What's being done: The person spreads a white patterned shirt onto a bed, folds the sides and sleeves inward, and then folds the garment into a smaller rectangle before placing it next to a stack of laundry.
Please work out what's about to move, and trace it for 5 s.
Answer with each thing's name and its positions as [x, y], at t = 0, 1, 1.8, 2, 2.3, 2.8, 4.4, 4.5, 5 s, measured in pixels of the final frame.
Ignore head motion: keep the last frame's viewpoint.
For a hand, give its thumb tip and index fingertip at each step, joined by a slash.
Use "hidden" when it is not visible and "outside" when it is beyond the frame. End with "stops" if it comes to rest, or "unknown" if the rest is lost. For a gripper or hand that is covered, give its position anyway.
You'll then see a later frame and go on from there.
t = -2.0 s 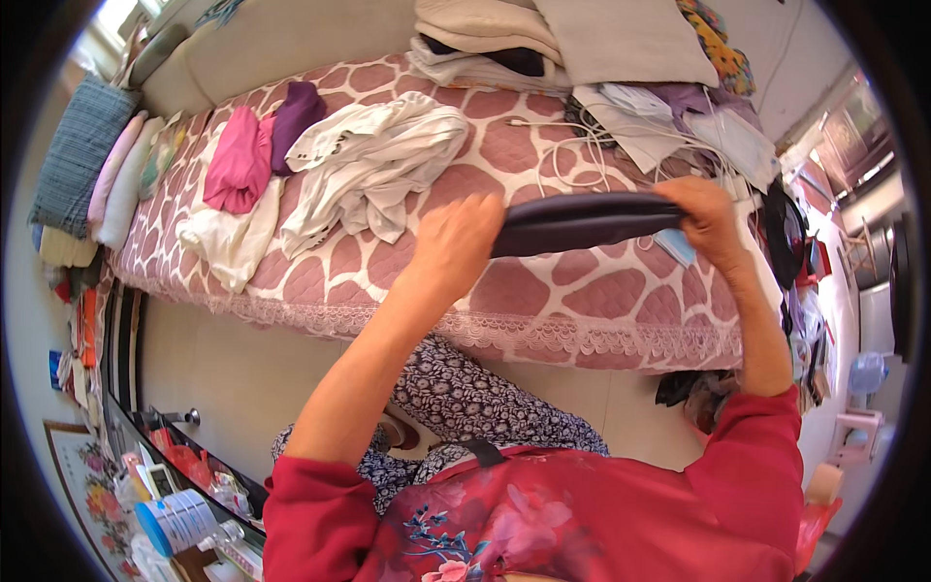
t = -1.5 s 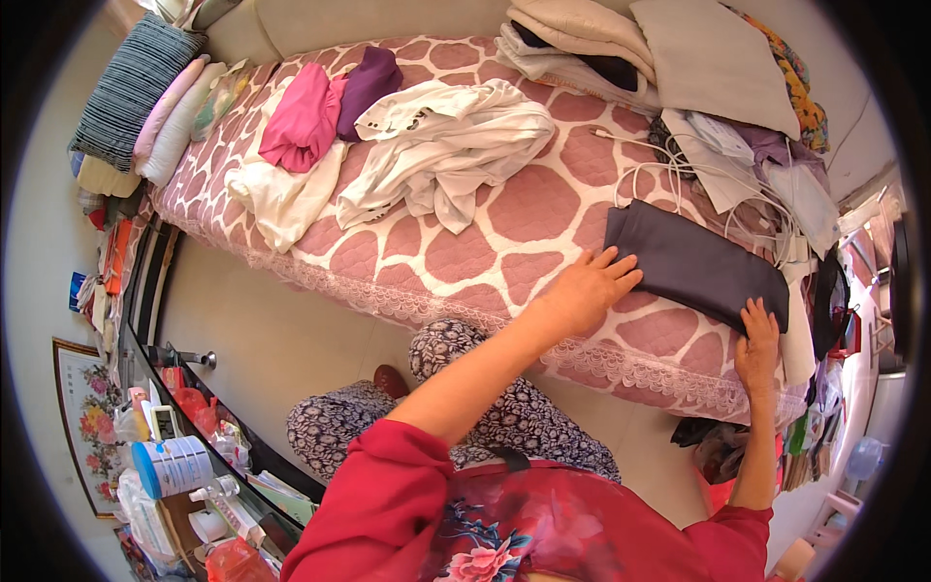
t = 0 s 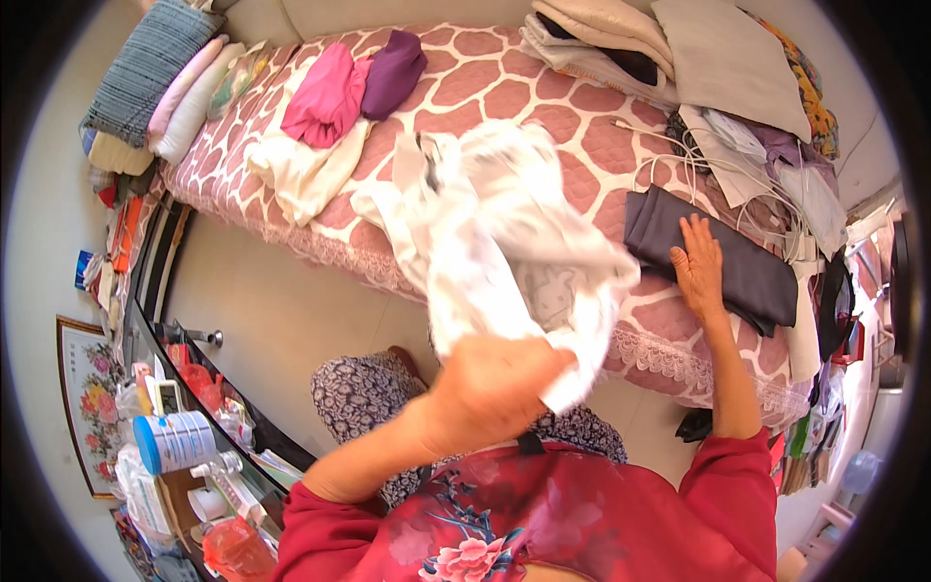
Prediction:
white cow-print shirt: [498, 247] [468, 356] outside outside [507, 206] [517, 215] [444, 56] [478, 49] [471, 116]
left hand: [554, 374]/[569, 357] [474, 537]/[495, 522] unknown
right hand: [668, 251]/[682, 218] [537, 233]/[540, 223] unknown

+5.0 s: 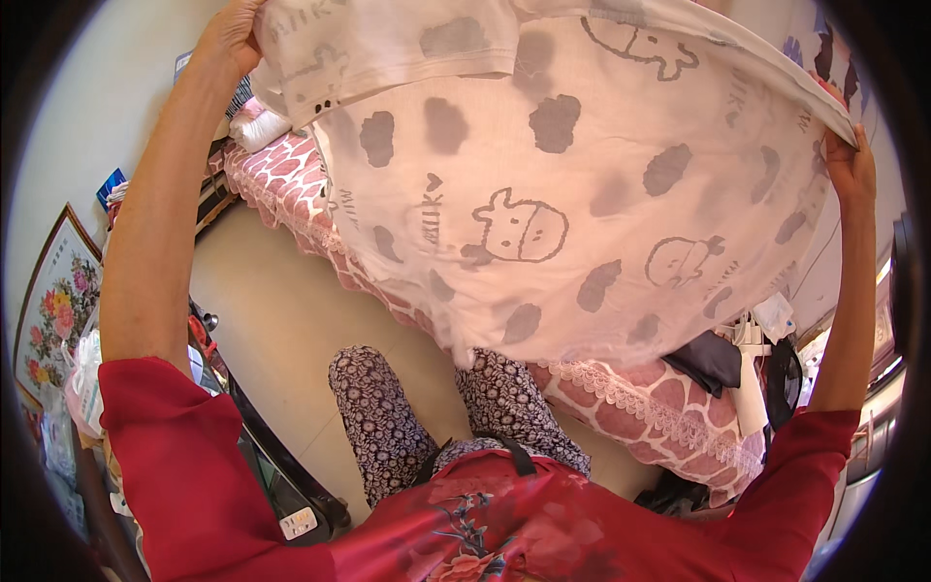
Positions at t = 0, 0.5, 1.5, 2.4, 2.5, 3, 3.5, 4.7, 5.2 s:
white cow-print shirt: [560, 189] [556, 190] [559, 291] [554, 302] [556, 303] [560, 306] [552, 302] [574, 315] [564, 314]
left hand: outside outside [484, 156]/[484, 160] [463, 234]/[462, 235] [468, 233]/[467, 235] [467, 232]/[470, 226] [469, 212]/[472, 195] [471, 223]/[472, 203] [475, 224]/[474, 203]
right hand: [854, 122]/[839, 103] [864, 161]/[853, 146] [722, 237]/[720, 238] [732, 306]/[730, 302] [733, 311]/[733, 309] [732, 313]/[735, 311] [736, 305]/[723, 310] [723, 288]/[733, 286] [658, 307]/[661, 289]

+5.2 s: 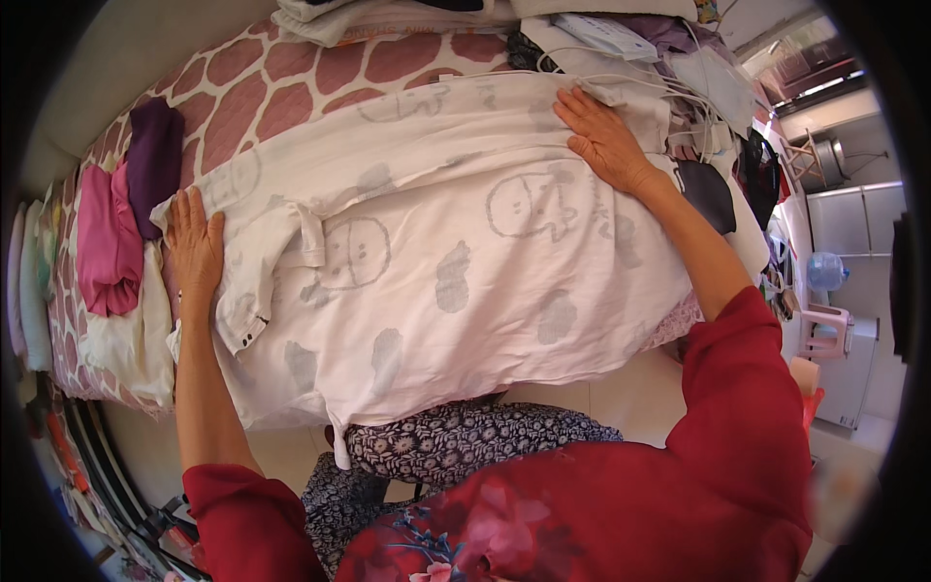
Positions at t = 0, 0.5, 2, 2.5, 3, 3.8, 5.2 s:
white cow-print shirt: [429, 247] [423, 251] [406, 276] [425, 216] [466, 250] [461, 279] [574, 291]
left hand: [215, 217]/[192, 189] [222, 209]/[203, 187] [254, 413]/[257, 405] [201, 433]/[208, 409] [204, 426]/[213, 405] [176, 441]/[160, 416] [659, 350]/[680, 332]
right hand: [567, 139]/[556, 106] [563, 133]/[553, 100] [617, 329]/[606, 324] [651, 313]/[677, 284] [670, 281]/[667, 266] [705, 256]/[702, 219] [692, 355]/[696, 287]

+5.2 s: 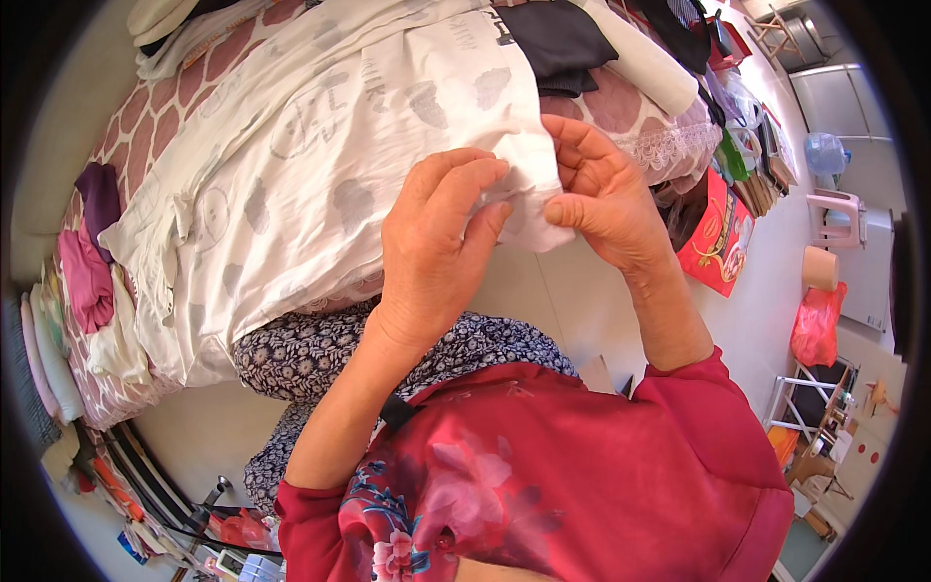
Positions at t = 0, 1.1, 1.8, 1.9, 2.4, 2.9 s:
white cow-print shirt: [305, 167] [314, 166] [290, 223] [267, 222] [248, 188] [212, 242]
left hand: [489, 208]/[497, 176] [520, 222]/[512, 206] [592, 268]/[591, 230] [528, 256]/[521, 213] [239, 371]/[223, 362] [249, 346]/[232, 339]
right hand: [544, 206]/[537, 120] [564, 159]/[551, 133] [585, 214]/[592, 182] [612, 189]/[621, 167] outside outside

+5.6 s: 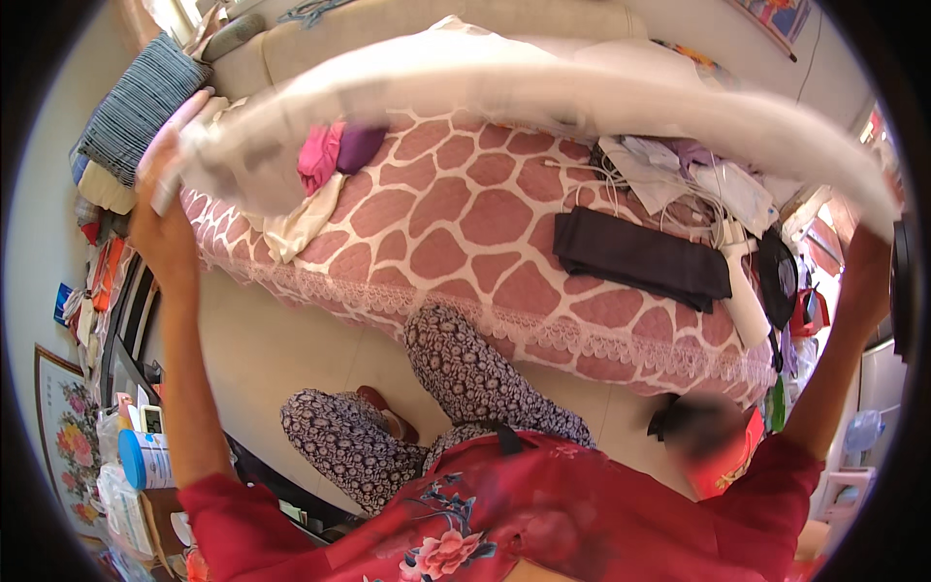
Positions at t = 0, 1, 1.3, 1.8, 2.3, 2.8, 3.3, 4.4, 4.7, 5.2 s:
white cow-print shirt: [509, 80] [490, 289] [480, 291] [476, 276] [461, 278] [480, 288] [494, 296] [461, 281] [463, 278] [452, 281]
left hand: [173, 170]/[177, 144] [283, 390]/[291, 377] [296, 401]/[305, 389] [297, 419]/[304, 405] [299, 411]/[307, 395] [287, 390]/[294, 375] [287, 385]/[293, 372] [294, 374]/[297, 363] [305, 363]/[305, 359] [320, 413]/[325, 405]
right hand: [854, 242]/[867, 209] [650, 472]/[645, 458] [583, 295]/[578, 290] [551, 193]/[550, 181] [527, 217]/[528, 195] [560, 440]/[558, 407] [600, 455]/[576, 427] [693, 367]/[688, 365] [684, 361]/[680, 360] [698, 379]/[699, 388]

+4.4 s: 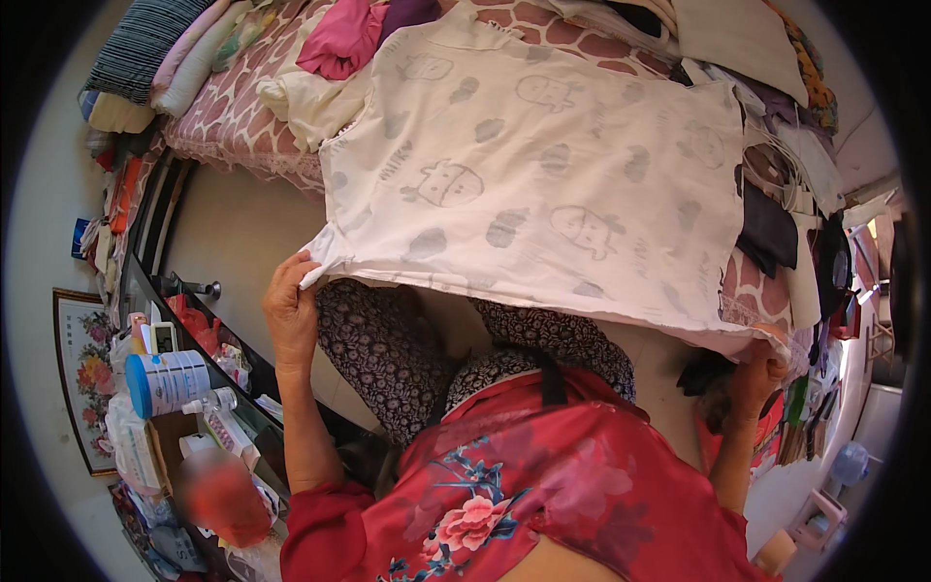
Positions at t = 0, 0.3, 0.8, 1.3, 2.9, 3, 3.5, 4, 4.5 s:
white cow-print shirt: [531, 175] [533, 171] [514, 174] [507, 179] [544, 145] [550, 167] [532, 164] [517, 148] [517, 144]
left hand: [311, 275]/[315, 262] [325, 262]/[324, 257] [340, 321]/[346, 312] [330, 176]/[341, 189] [325, 119]/[336, 120] [326, 122]/[336, 123] [311, 173]/[316, 174] [328, 175]/[329, 180] [325, 176]/[321, 174]
right hand: [757, 337]/[752, 333] [748, 327]/[743, 324] [757, 352]/[755, 362] [731, 362]/[732, 359] [755, 278]/[745, 272] [753, 279]/[743, 272] [739, 328]/[729, 314] [726, 335]/[720, 320] [713, 341]/[710, 335]

